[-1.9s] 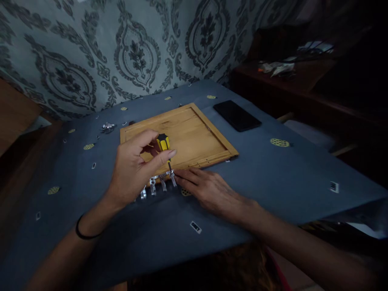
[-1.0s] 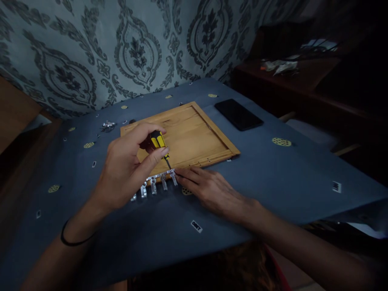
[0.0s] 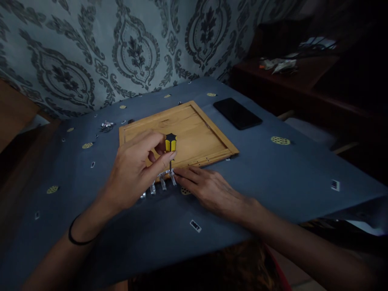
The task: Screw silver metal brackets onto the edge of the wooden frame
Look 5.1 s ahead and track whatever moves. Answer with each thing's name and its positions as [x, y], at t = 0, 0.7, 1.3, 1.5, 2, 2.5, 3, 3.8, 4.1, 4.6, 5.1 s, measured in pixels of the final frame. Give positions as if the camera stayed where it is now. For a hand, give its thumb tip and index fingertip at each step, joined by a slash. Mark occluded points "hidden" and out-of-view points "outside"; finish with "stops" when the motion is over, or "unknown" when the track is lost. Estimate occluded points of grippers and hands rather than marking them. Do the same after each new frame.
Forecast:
yellow and black screwdriver: [171, 151] [162, 150] [156, 146] [161, 149] [163, 151] [164, 152] [164, 152] [162, 150] [162, 152] [156, 149] [161, 151]
left hand: [172, 151]/[164, 158] [167, 152]/[161, 151] [164, 148]/[155, 143] [166, 152]/[158, 146] [168, 153]/[160, 150] [173, 153]/[163, 154] [172, 155]/[167, 153] [168, 152]/[160, 150] [169, 154]/[166, 145] [165, 150]/[149, 148] [169, 152]/[156, 150]

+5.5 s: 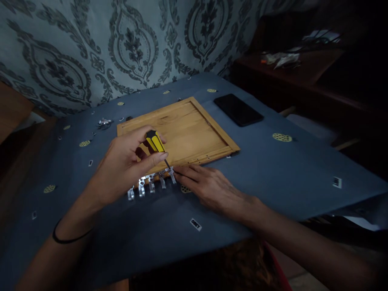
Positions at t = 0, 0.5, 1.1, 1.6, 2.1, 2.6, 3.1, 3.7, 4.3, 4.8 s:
left hand: [168, 152]/[163, 149] [173, 155]/[165, 152] [171, 149]/[163, 141] [166, 147]/[161, 129] [167, 149]/[164, 142] [171, 152]/[164, 144] [174, 150]/[160, 149] [172, 149]/[166, 149] [168, 146]/[160, 152] [169, 148]/[158, 153]

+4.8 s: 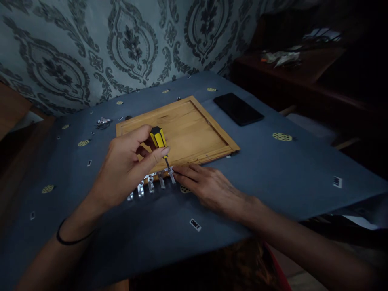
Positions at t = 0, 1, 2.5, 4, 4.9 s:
left hand: [168, 148]/[157, 153] [169, 152]/[161, 154] [175, 148]/[168, 151] [170, 146]/[162, 149] [163, 147]/[158, 149]

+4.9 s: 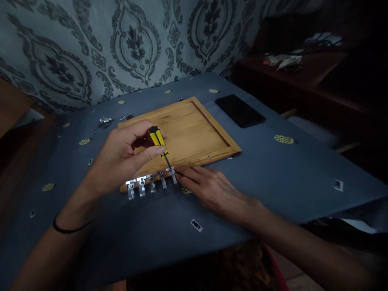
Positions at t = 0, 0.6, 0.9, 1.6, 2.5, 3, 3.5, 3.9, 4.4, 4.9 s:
yellow and black screwdriver: [162, 147] [157, 143] [160, 146] [160, 146] [163, 149] [162, 149] [159, 148] [157, 147] [154, 150] [159, 144]
left hand: [167, 147]/[162, 149] [159, 143]/[157, 138] [164, 146]/[161, 141] [168, 143]/[170, 132] [170, 147]/[175, 138] [168, 147]/[169, 139] [165, 147]/[169, 137] [159, 142]/[163, 138] [154, 146]/[159, 147] [157, 139]/[155, 136]

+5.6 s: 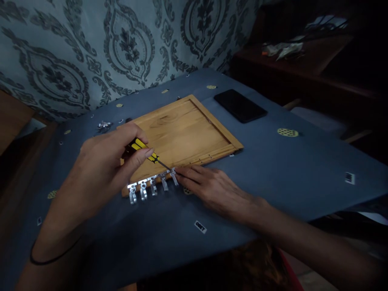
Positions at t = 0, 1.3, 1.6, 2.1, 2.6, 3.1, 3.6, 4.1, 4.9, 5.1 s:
yellow and black screwdriver: [149, 154] [153, 167] [154, 157] [157, 157] [167, 151] [163, 147] [168, 148] [167, 144] [139, 137] [148, 144]
left hand: [150, 150]/[146, 151] [172, 174]/[154, 175] [162, 157]/[151, 162] [153, 159]/[166, 154] [165, 149]/[180, 146] [176, 139]/[164, 141] [174, 146]/[175, 145] [169, 143]/[174, 138] [138, 132]/[129, 130] [147, 144]/[138, 141]

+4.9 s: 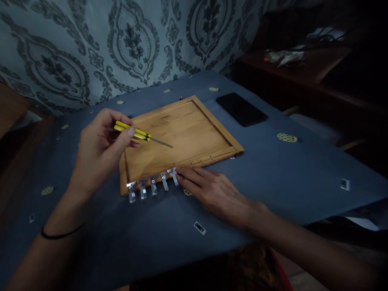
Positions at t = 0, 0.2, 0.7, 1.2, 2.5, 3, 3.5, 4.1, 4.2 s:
yellow and black screwdriver: [142, 135] [150, 142] [154, 148] [155, 149] [155, 149] [151, 148] [183, 117] [178, 144] [178, 144]
left hand: [143, 130]/[133, 126] [149, 142]/[140, 139] [156, 153]/[155, 150] [176, 184]/[177, 151] [177, 186]/[173, 155] [177, 186]/[168, 171] [179, 187]/[171, 163] stops
right hand: [195, 182]/[175, 178] [197, 183]/[175, 179] [194, 181]/[175, 178] [188, 184]/[176, 178] [194, 170]/[179, 167] [145, 150]/[146, 149] [173, 111]/[184, 110] [172, 148]/[180, 139] [172, 149]/[179, 140]

